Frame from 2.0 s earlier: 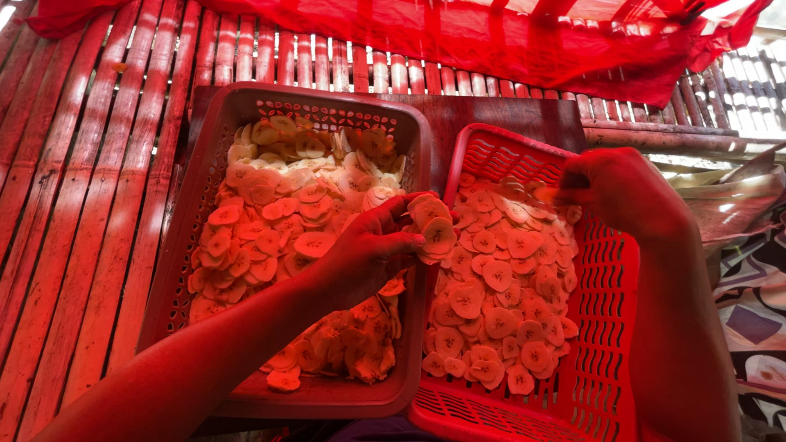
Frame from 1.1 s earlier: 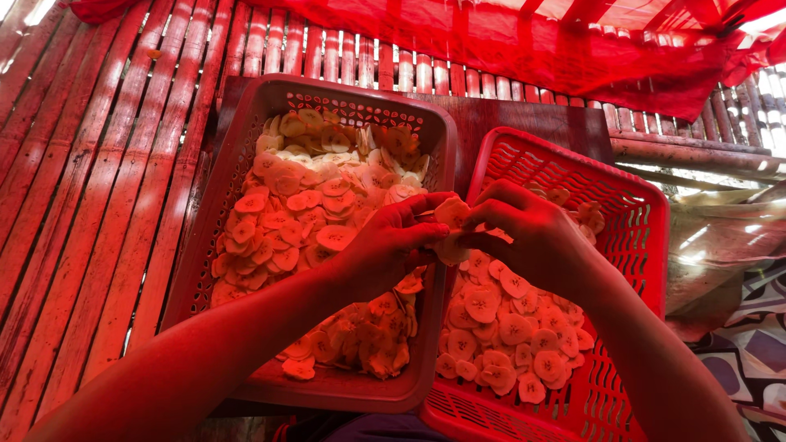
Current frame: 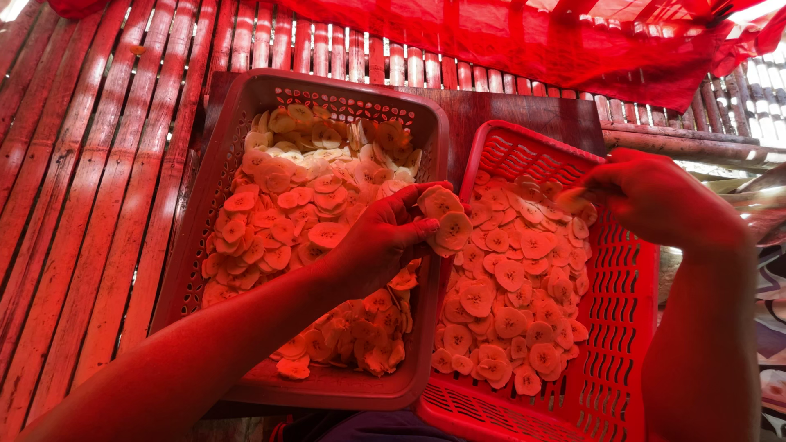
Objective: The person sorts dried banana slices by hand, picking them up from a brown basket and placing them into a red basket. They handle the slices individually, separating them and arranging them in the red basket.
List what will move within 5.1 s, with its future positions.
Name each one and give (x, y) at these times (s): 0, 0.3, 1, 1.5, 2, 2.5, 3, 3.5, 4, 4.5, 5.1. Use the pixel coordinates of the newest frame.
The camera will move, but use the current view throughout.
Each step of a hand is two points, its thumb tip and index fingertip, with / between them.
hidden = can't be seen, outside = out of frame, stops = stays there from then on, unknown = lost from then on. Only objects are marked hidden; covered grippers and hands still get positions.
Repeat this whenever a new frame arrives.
small stack of banana slices: (445, 220) (448, 227) (443, 222) (449, 227) (451, 230) (445, 229) (448, 228) (449, 236) (450, 240) (445, 254) (457, 238)
left hand: (433, 220)/(447, 189) (436, 226)/(454, 199) (434, 223)/(448, 193) (438, 224)/(454, 198) (435, 238)/(461, 206) (435, 229)/(453, 200) (436, 223)/(455, 209) (432, 213)/(454, 207) (438, 216)/(459, 212) (441, 221)/(458, 219) (443, 257)/(454, 196)
right hand: (595, 203)/(580, 190) (589, 201)/(589, 195) (463, 248)/(464, 219) (592, 218)/(580, 213) (522, 194)/(518, 170) (459, 254)/(447, 224) (459, 234)/(448, 211) (475, 217)/(470, 211) (581, 228)/(572, 220) (487, 227)/(478, 197) (576, 219)/(576, 204)

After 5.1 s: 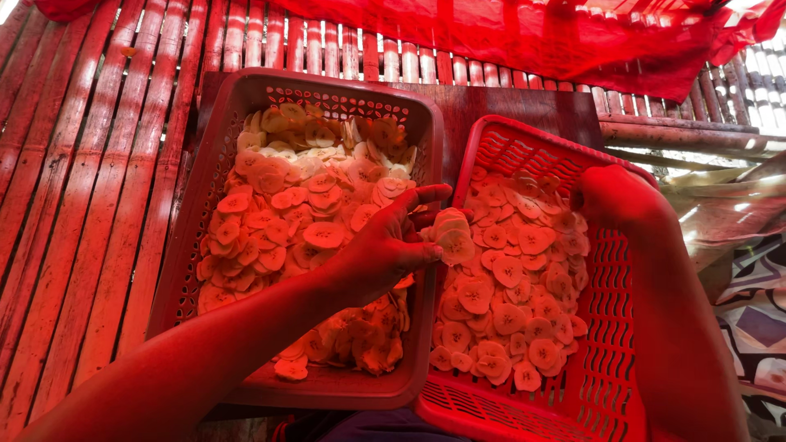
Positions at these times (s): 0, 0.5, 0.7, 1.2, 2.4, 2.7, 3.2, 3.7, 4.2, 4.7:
small stack of banana slices: (452, 237) (444, 222) (446, 220) (431, 217) (453, 214) (458, 223) (447, 226) (441, 214) (446, 209) (439, 213)
thin banana slice: hidden hidden hidden hidden (456, 212) (461, 221) (545, 205) hidden hidden hidden
left hand: (438, 256)/(449, 194) (428, 212)/(445, 191) (430, 216)/(445, 193) (422, 212)/(438, 194) (440, 223)/(450, 223) (439, 225)/(453, 226) (432, 232)/(453, 194) (414, 218)/(430, 183) (428, 218)/(438, 189) (433, 227)/(436, 192)
right hand: (572, 215)/(573, 200) (464, 255)/(452, 238) (475, 237)/(466, 222) (496, 200)/(487, 196) (548, 208)/(548, 199) (509, 197)/(500, 178) (553, 194)/(552, 182) (452, 249)/(454, 218) (461, 220)/(455, 213) (456, 223)/(448, 216)

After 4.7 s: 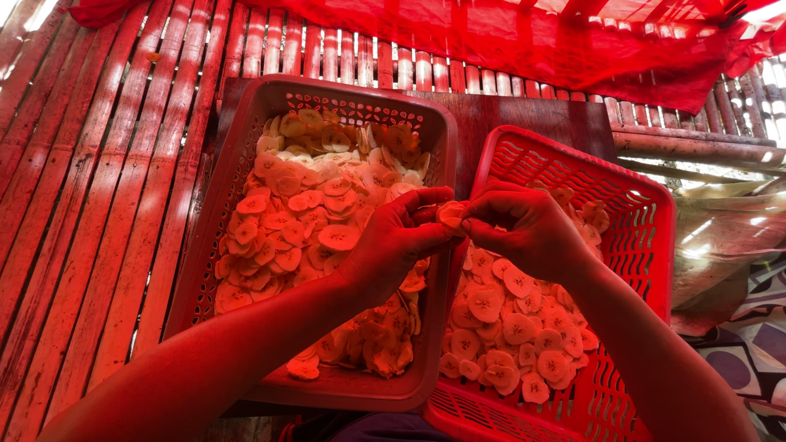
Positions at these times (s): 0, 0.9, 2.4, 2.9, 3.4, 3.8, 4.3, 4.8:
small stack of banana slices: (452, 216) (454, 220) (432, 220) hidden hidden hidden hidden hidden
thin banana slice: hidden (458, 219) (467, 232) (599, 240) hidden hidden hidden hidden
left hand: (447, 230)/(450, 195) (425, 205)/(448, 187) (420, 186)/(471, 207) (447, 229)/(475, 243) (381, 275)/(389, 269) (313, 147)/(320, 134) (267, 285)/(293, 191) (285, 313)/(312, 200)
right hand: (469, 227)/(461, 220) (501, 225)/(495, 204) (472, 234)/(467, 208) (609, 227)/(598, 222) (569, 183)/(570, 181) (488, 204)/(486, 196) (482, 212)/(483, 201) (482, 218)/(479, 206)

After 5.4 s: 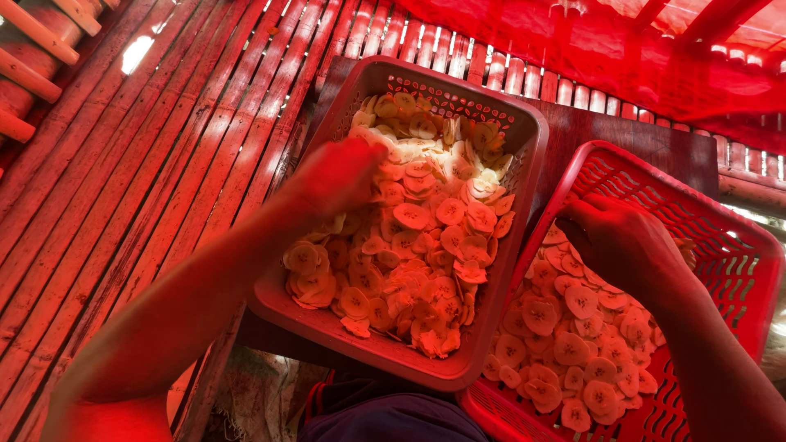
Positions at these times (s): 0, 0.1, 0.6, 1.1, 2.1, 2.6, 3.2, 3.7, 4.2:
large handful of banana slices: (341, 196) (352, 174) (499, 176) (515, 196) (515, 216) (509, 210) (511, 203) (510, 213) (515, 213)
thin banana slice: hidden hidden hidden hidden (541, 228) (543, 227) (584, 206) hidden hidden
left hand: (366, 183)/(376, 162) (366, 170)/(379, 150) (507, 173)/(519, 158) (525, 173)/(536, 174) (523, 194)/(530, 200) (517, 182)/(528, 196) (525, 212)/(531, 188) (496, 158)/(530, 184) (508, 229)/(533, 190)
right hand: (561, 225)/(564, 216) (565, 223)/(568, 213) (540, 242)/(551, 204) (534, 251)/(547, 215) (647, 252)/(647, 244) (550, 264)/(555, 221) (600, 216)/(595, 205) (592, 223)/(592, 208) (537, 247)/(539, 216)

